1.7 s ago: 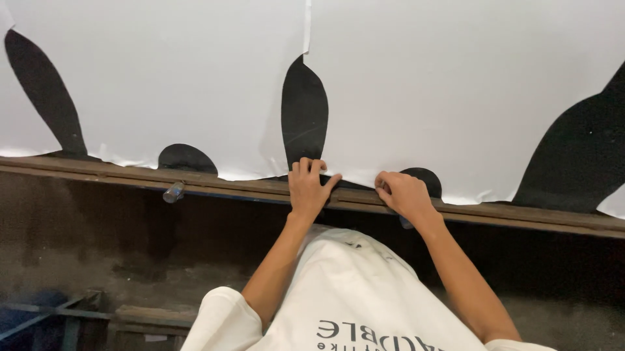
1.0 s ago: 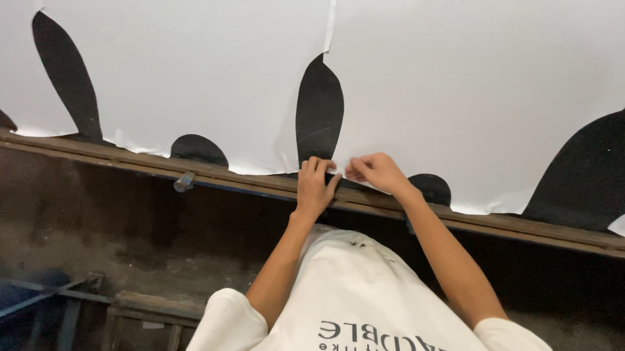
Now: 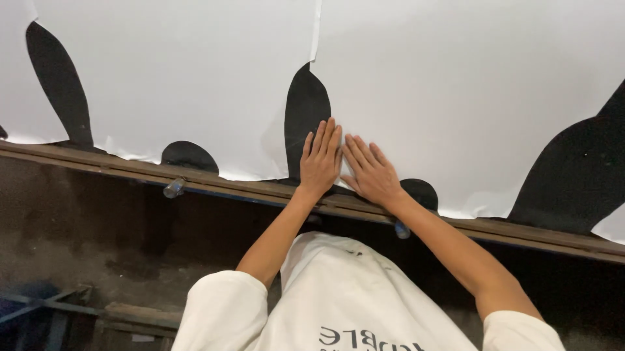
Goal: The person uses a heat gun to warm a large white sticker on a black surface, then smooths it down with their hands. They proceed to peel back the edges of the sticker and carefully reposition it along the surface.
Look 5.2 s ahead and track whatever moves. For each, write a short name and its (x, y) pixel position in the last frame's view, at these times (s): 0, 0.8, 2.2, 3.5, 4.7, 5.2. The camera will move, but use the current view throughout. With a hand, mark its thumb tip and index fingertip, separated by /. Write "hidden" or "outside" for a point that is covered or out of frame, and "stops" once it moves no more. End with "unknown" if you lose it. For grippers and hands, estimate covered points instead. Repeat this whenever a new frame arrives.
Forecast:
white cut sheet panel: (449, 93) (453, 104) (453, 93) (454, 90) (436, 100) (435, 103)
left hand: (342, 145)/(340, 124) (346, 149)/(342, 126) (345, 147)/(342, 125) (339, 145)/(340, 127) (434, 206)/(430, 209) (444, 208)/(442, 209)
right hand: (340, 173)/(342, 145) (386, 198)/(377, 181) (391, 186)/(393, 182) (484, 175)/(487, 171) (509, 206)/(515, 209) (513, 205)/(513, 204)

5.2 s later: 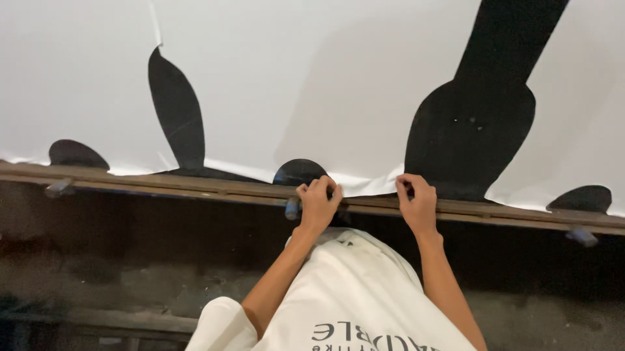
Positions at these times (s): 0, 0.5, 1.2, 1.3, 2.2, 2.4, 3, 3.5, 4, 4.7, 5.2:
left hand: (338, 189)/(335, 189) (340, 197)/(340, 185) (333, 189)/(337, 190) (333, 189)/(336, 191) (330, 190)/(335, 189) (332, 191)/(335, 189) (337, 187)/(332, 190) (337, 187)/(333, 191) (336, 188)/(330, 187) (328, 190)/(329, 192) (328, 176)/(329, 172)
right hand: (397, 180)/(396, 179) (397, 185)/(395, 181) (402, 178)/(400, 179) (404, 178)/(401, 180) (410, 174)/(404, 169) (364, 162)/(357, 158) (367, 167)/(359, 178) (421, 159)/(413, 171) (358, 168)/(350, 174) (401, 154)/(389, 166) (385, 178)/(388, 175)

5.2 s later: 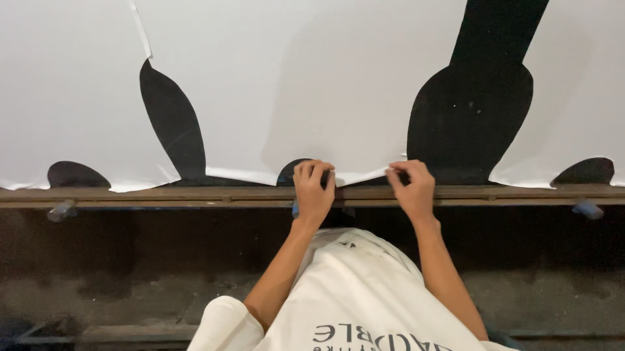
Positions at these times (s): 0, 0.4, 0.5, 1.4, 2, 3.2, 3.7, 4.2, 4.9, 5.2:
white cut sheet panel: (305, 82) (304, 82) (302, 80) (303, 78) (299, 80) (326, 80) stops
white cut sheet panel: (580, 88) (580, 88) (580, 88) (580, 88) (580, 88) outside outside outside outside outside
left hand: (331, 174)/(332, 170) (339, 180)/(336, 147) (339, 181)/(336, 147) (329, 184)/(338, 145) (403, 165)/(410, 152) (494, 176)/(490, 179) (500, 175)/(503, 167) (500, 179)/(501, 168) (499, 180)/(506, 172) (507, 175)/(512, 173)
right hand: (388, 170)/(391, 168) (353, 182)/(355, 180) (353, 182)/(355, 180) (361, 185)/(364, 180) (478, 182)/(481, 180) (546, 188)/(545, 188) (557, 187)/(558, 179) (553, 191)/(552, 180) (553, 188)/(554, 182) (559, 184)/(562, 182)

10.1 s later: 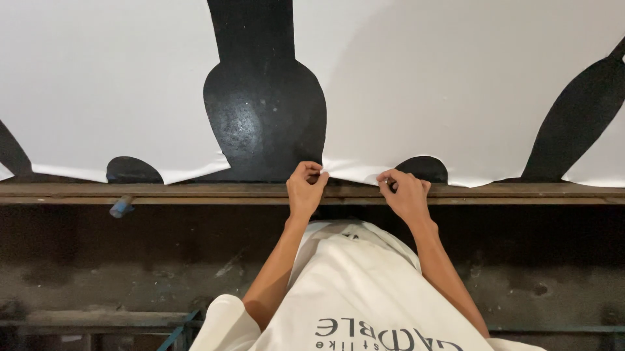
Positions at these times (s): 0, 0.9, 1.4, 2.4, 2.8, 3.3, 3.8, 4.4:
right hand: (382, 186)/(378, 183) (382, 186)/(378, 182) (383, 186)/(379, 182) (383, 183)/(378, 181) (384, 187)/(382, 186) (384, 187)/(382, 186) (329, 159)/(323, 169) (355, 164)/(349, 174)

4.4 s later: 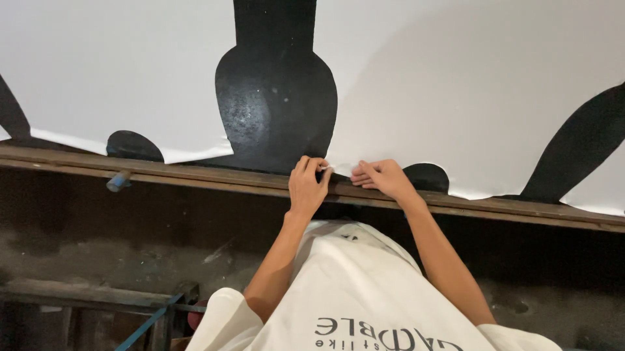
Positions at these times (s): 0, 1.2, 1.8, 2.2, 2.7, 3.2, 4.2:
white cut sheet panel: (456, 83) (462, 89) (452, 86) (439, 83) (438, 89) (439, 91) (444, 90)
left hand: (330, 171)/(325, 169) (381, 150)/(388, 133) (431, 173)/(447, 161) (432, 172)/(440, 163) (449, 179)/(444, 181) (448, 191)/(440, 190) (452, 197)/(456, 189)
right hand: (361, 163)/(353, 172) (437, 188)/(427, 191) (501, 193)/(490, 193) (526, 197)/(522, 194) (536, 187)/(538, 185) (526, 189)/(526, 188) (528, 189)/(529, 182)

